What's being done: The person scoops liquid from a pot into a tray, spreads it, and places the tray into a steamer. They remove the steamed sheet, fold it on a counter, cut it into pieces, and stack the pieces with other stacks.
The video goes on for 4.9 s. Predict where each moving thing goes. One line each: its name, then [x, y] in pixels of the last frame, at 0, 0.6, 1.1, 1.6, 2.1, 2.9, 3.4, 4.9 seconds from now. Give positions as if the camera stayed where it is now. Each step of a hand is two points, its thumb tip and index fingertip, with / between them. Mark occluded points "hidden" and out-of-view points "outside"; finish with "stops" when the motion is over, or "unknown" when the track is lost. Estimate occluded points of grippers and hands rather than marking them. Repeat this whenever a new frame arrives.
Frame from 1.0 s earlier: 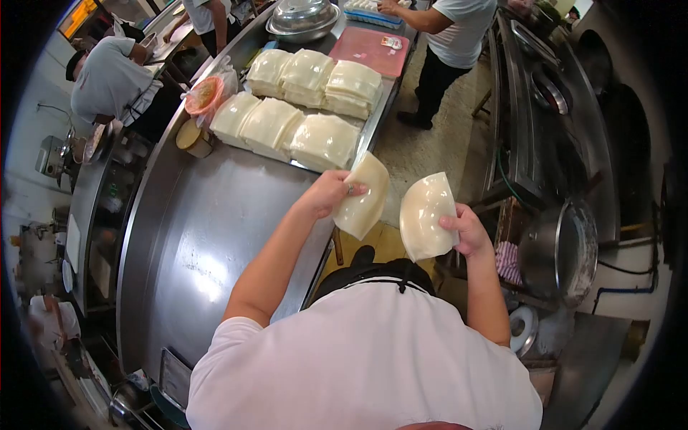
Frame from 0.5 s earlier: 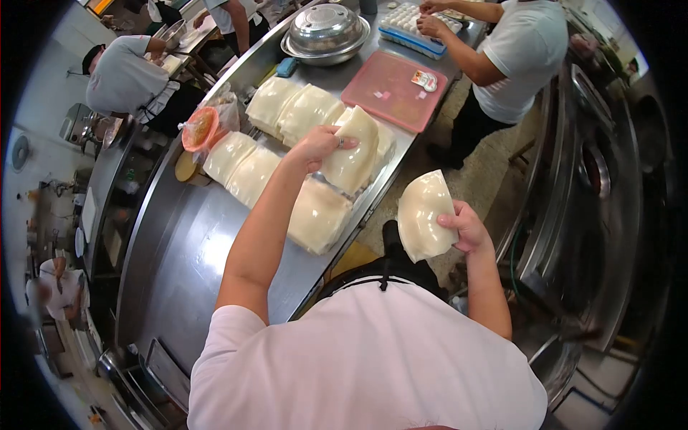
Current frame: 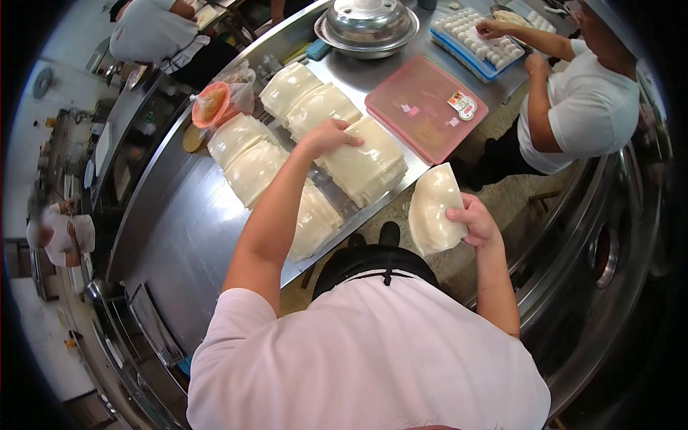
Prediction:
folded cream rice sheet piece: [436, 210] [322, 219] [292, 223] [292, 221] [290, 221] [295, 230] stops
left hand: [362, 143]/[357, 136] [299, 223]/[306, 215] [270, 236]/[276, 238] [268, 233]/[274, 232] [263, 238]/[261, 240] [248, 382]/[247, 378] [242, 405]/[243, 401] outside
right hand: [449, 213]/[437, 199] [322, 215]/[311, 210] [293, 202]/[294, 190] [301, 201]/[297, 182] [303, 198]/[296, 174] [247, 375]/[230, 365] [234, 394]/[224, 390] outside

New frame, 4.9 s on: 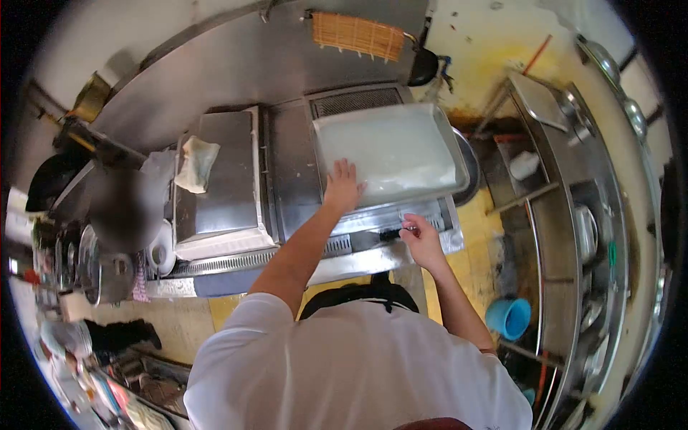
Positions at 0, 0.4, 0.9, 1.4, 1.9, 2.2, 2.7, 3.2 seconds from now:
long-handled metal ladle: hidden hidden hidden hidden [80, 294] [80, 294] [80, 294] [89, 276]
left hand: [364, 184]/[351, 163] [353, 187]/[342, 170] [362, 226]/[341, 207] [252, 321]/[237, 310] [186, 384]/[175, 383] [145, 368]/[133, 366] [97, 336]/[89, 331] [93, 319]/[86, 313]
right hand: [401, 232]/[406, 216] [372, 180]/[366, 161] [365, 194]/[363, 178] [267, 270]/[261, 244] [182, 383]/[164, 376] [143, 363]/[130, 358] [60, 306]/[51, 302] [69, 269]/[69, 265]

